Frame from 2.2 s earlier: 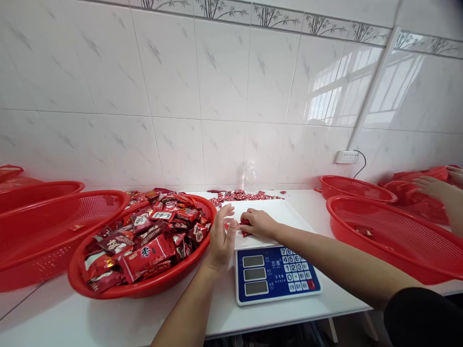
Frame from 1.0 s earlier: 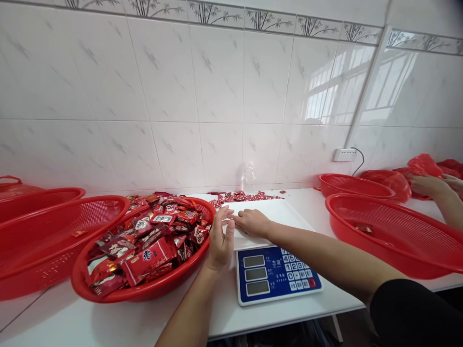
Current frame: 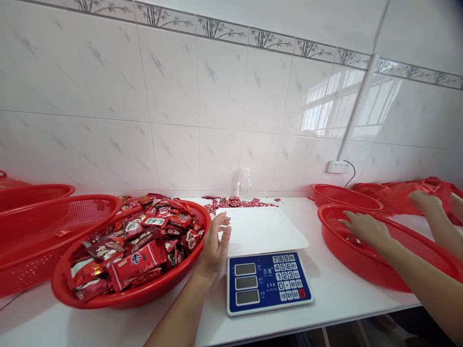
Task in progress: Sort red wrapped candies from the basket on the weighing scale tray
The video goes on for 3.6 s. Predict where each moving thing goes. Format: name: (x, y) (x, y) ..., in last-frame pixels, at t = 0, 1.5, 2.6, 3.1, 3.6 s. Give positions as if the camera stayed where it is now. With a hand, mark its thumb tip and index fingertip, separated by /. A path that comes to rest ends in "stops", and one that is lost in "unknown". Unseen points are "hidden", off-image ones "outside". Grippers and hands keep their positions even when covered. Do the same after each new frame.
small red and white candy: hidden hidden (198, 214) (246, 230) (246, 230)
left hand: (228, 229)/(226, 215) (234, 245)/(228, 228) (207, 220)/(209, 217) (193, 238)/(197, 220) (188, 220)/(189, 218)
right hand: (340, 216)/(342, 218) (297, 239)/(295, 225) (302, 239)/(298, 228) stops

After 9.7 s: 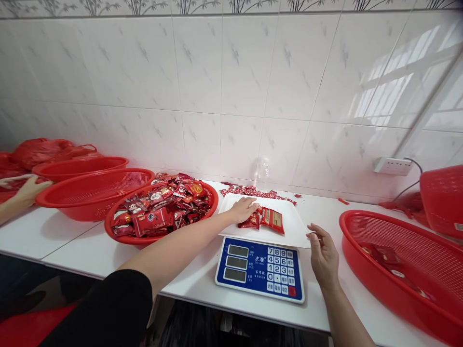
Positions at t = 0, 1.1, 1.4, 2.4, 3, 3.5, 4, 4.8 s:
large red and gold candy packet: (272, 220) (264, 216) (263, 222) (252, 217) stops
bunch of red candy packets: (250, 220) (244, 223) (267, 207) (266, 212) stops
left hand: (261, 205)/(258, 200) (272, 217)/(260, 205) (271, 221)/(270, 208) (264, 211)/(258, 198) (220, 224)/(210, 205) (238, 241)/(234, 224) (239, 244)/(235, 228) (223, 233)/(235, 232)

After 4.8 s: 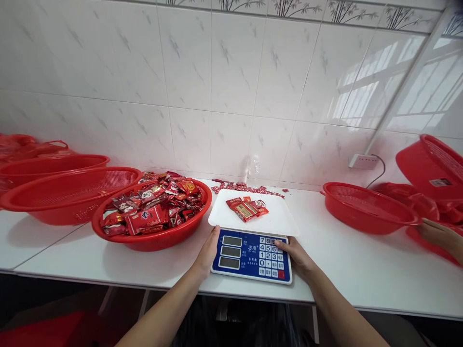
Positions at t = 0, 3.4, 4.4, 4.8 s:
left hand: (219, 227)/(229, 226) (225, 226)/(228, 224) (258, 214)/(254, 200) (246, 208)/(247, 201)
right hand: (275, 242)/(272, 228) (276, 235)/(273, 224) (291, 228)/(291, 213) (300, 216)/(307, 203)

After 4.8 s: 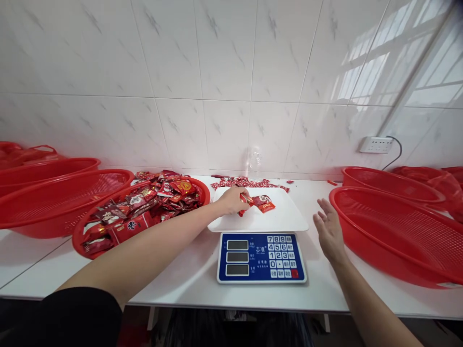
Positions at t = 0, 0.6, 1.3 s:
large red and gold candy packet: (245, 201) (250, 203) (231, 191)
bunch of red candy packets: (263, 203) (257, 199) (240, 202)
left hand: (248, 208)/(249, 199) (255, 211)/(255, 202) (240, 182)/(234, 183)
right hand: (311, 213)/(317, 197) (251, 199)/(254, 203) (237, 205)/(240, 203)

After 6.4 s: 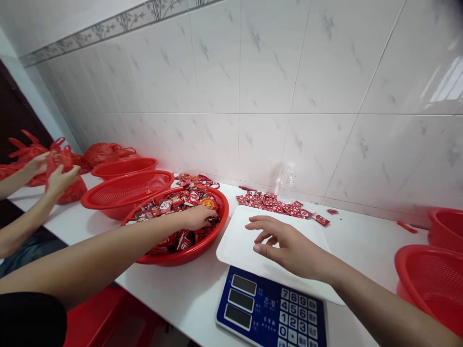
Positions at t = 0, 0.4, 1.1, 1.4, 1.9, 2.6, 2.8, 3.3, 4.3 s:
red candies with white labels: hidden (214, 190) (270, 250) (270, 250) (270, 250) (270, 250) (270, 250) (270, 254) (288, 232)
dark red and gold candy: hidden hidden (309, 271) (309, 271) (309, 271) (309, 271) (309, 271) (278, 240) hidden
red and orange wrapped candies: hidden hidden hidden hidden (213, 209) (220, 191) (254, 219) (261, 229) (260, 226)
left hand: (210, 224)/(218, 219) (215, 194)/(220, 190) (242, 207)/(246, 201) (213, 221)/(219, 204) (208, 213)/(221, 210) (215, 195)/(224, 190) (249, 217)/(258, 208) (260, 264)/(270, 235) (220, 254)/(225, 248)
right hand: (256, 246)/(245, 230) (265, 255)/(254, 240) (290, 253)/(283, 237) (276, 270)/(269, 245) (300, 218)/(304, 203) (295, 229)/(293, 217) (285, 236)/(284, 224) (272, 270)/(273, 227) (277, 228)/(278, 215)

